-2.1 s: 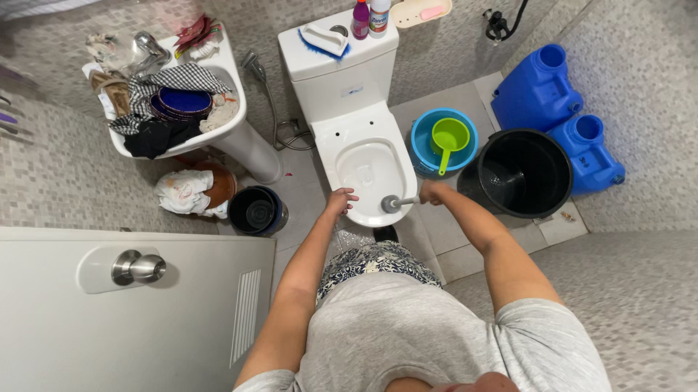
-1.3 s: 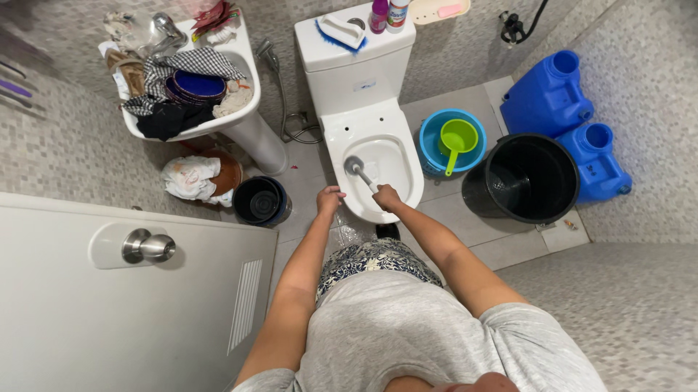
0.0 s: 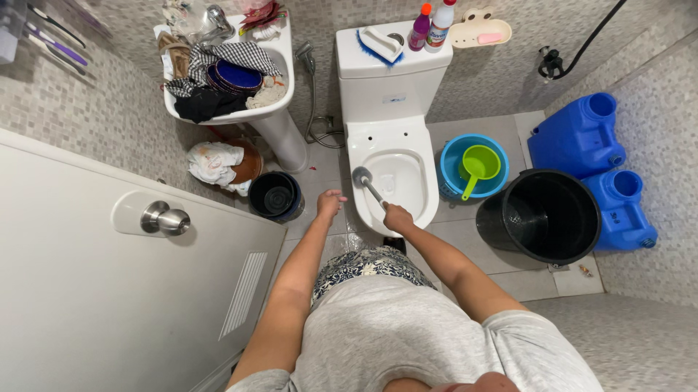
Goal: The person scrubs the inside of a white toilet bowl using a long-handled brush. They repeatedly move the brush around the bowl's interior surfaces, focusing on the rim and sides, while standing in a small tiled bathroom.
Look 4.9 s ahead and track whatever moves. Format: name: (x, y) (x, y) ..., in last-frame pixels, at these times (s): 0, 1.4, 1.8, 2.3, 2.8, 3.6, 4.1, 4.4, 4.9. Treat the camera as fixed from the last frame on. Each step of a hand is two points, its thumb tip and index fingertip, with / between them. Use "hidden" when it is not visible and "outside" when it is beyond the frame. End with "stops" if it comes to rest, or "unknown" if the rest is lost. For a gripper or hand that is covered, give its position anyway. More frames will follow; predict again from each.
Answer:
long-handled gray toilet brush: (373, 191) (373, 221) (395, 229) (415, 223) (449, 192) (456, 191) (447, 215) (450, 202) (456, 191)
left hand: (338, 196)/(343, 187) (354, 200)/(362, 192) (354, 203)/(363, 195) (361, 195)/(368, 186) (371, 192)/(378, 183) (382, 191)/(390, 184) stops
right hand: (388, 214)/(381, 199) (390, 247)/(385, 230) (402, 250)/(402, 235) (426, 238)/(422, 231) (465, 212)/(456, 198) (460, 211)/(461, 200) (453, 241)/(456, 225) (452, 225)/(455, 211) (459, 211)/(460, 197)

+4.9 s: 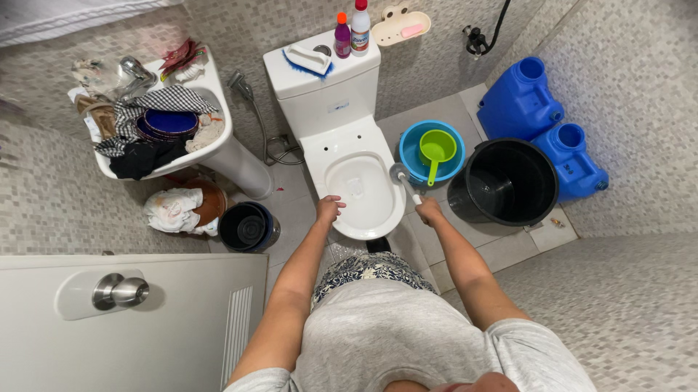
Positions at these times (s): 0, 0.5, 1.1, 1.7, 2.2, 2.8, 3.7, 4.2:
long-handled gray toilet brush: (408, 186) (419, 209) (407, 181) (419, 206) (418, 202) (407, 178) (417, 195) (413, 184)
left hand: (337, 203)/(342, 193) (349, 200)/(357, 191) (342, 199)/(348, 189) (349, 199)/(356, 188) (354, 197)/(361, 188) (340, 198)/(346, 187) (351, 196)/(358, 187) (345, 199)/(351, 189)
right hand: (415, 205)/(414, 190) (432, 233)/(430, 216) (415, 198)/(411, 192) (432, 231)/(428, 214) (431, 226)/(429, 208) (417, 195)/(413, 182) (428, 216)/(428, 200) (422, 203)/(417, 188)

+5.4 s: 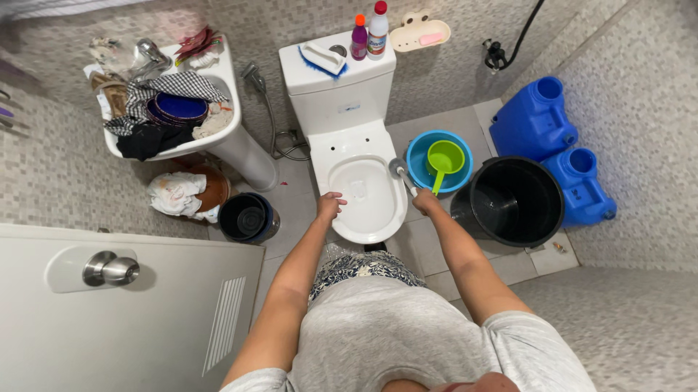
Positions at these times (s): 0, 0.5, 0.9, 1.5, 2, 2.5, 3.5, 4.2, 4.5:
long-handled gray toilet brush: (407, 180) (403, 179) (406, 199) (388, 147) (368, 127) (332, 155) (348, 166) (378, 159) (375, 157)
left hand: (337, 202)/(344, 191) (332, 202)/(338, 192) (344, 200)/(351, 190) (322, 196)/(327, 186) (311, 190)/(312, 181) (308, 191)/(310, 181) (314, 199)/(319, 188) (313, 195)/(317, 185) (312, 193)/(317, 182)
right hand: (414, 198)/(412, 186) (413, 197)/(410, 185) (420, 220)/(415, 206) (398, 166)/(395, 150) (375, 143)/(373, 134) (353, 178)/(342, 162) (362, 192)/(358, 173) (387, 186)/(386, 168) (381, 188)/(382, 167)

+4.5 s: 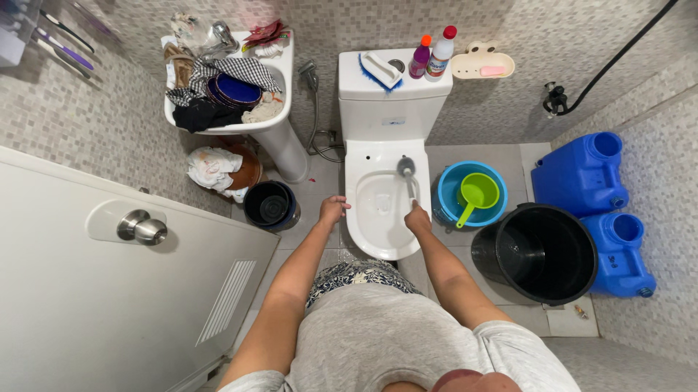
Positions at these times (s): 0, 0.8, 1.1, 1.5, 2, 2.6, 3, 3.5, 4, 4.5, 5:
long-handled gray toilet brush: (410, 183) (365, 190) (369, 163) (365, 139) (367, 133) (414, 142) (434, 152) (434, 178) (427, 146) (437, 139) (419, 155)
left hand: (341, 204)/(348, 195) (340, 197)/(345, 188) (334, 193)/(338, 183) (324, 180)/(329, 173) (336, 178)/(340, 172) (355, 187)/(360, 178) (358, 194)/(363, 185) (363, 200)/(371, 192) (345, 191)/(351, 182) (346, 187)/(350, 181) (348, 193)/(354, 184)
right hand: (409, 215)/(414, 195) (386, 215)/(376, 197) (385, 187)/(378, 170) (380, 157)/(373, 146) (388, 144)/(377, 137) (429, 157)/(425, 144) (438, 170)/(439, 158) (446, 206)/(444, 188) (431, 166)/(432, 159) (430, 152)/(432, 151) (420, 175)/(424, 166)

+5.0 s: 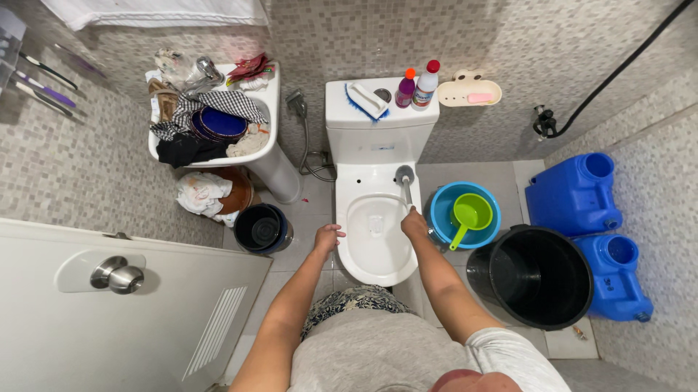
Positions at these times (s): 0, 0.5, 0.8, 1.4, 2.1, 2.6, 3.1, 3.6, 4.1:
long-handled gray toilet brush: (408, 193) (421, 232) (423, 217) (429, 182) (435, 209) (425, 191) (362, 212) (391, 221) (395, 236)
left hand: (336, 233)/(343, 223) (345, 244)/(355, 234) (348, 245)/(356, 235) (341, 237)/(347, 228) (357, 233)/(364, 224) (350, 237)/(357, 226) (341, 245)/(347, 234) (329, 252)/(337, 242) (332, 247)/(340, 236)
right hand: (409, 215)/(414, 203) (422, 263)/(429, 243) (425, 247)/(432, 227) (428, 204)/(434, 190) (437, 233)/(442, 216) (426, 213)/(427, 197) (374, 240)/(371, 219) (395, 247)/(402, 228) (391, 234)/(391, 239)

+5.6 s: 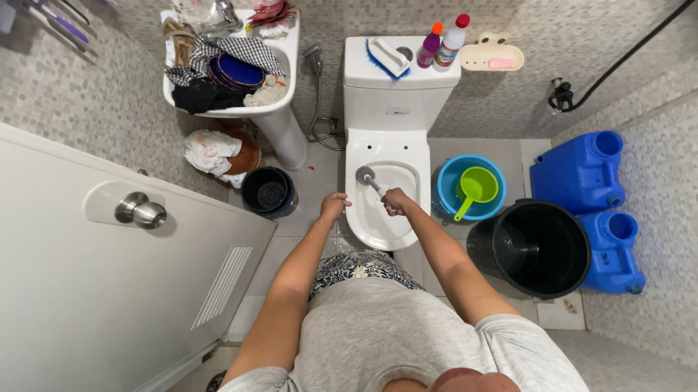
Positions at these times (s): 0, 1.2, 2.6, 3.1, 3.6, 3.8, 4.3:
long-handled gray toilet brush: (375, 186) (367, 209) (371, 196) (396, 205) (388, 200) (372, 203) (380, 203)
left hand: (343, 201)/(350, 192) (326, 224)/(338, 218) (326, 223)/(333, 216) (338, 226)/(345, 219) (336, 227)/(344, 220) (335, 227)/(342, 220) (336, 235)/(343, 227)
right hand: (377, 197)/(377, 200) (363, 228)/(373, 217) (365, 210)/(366, 212) (389, 220)/(391, 219) (379, 214)/(380, 216) (372, 221)/(372, 220) (383, 220)/(390, 212)

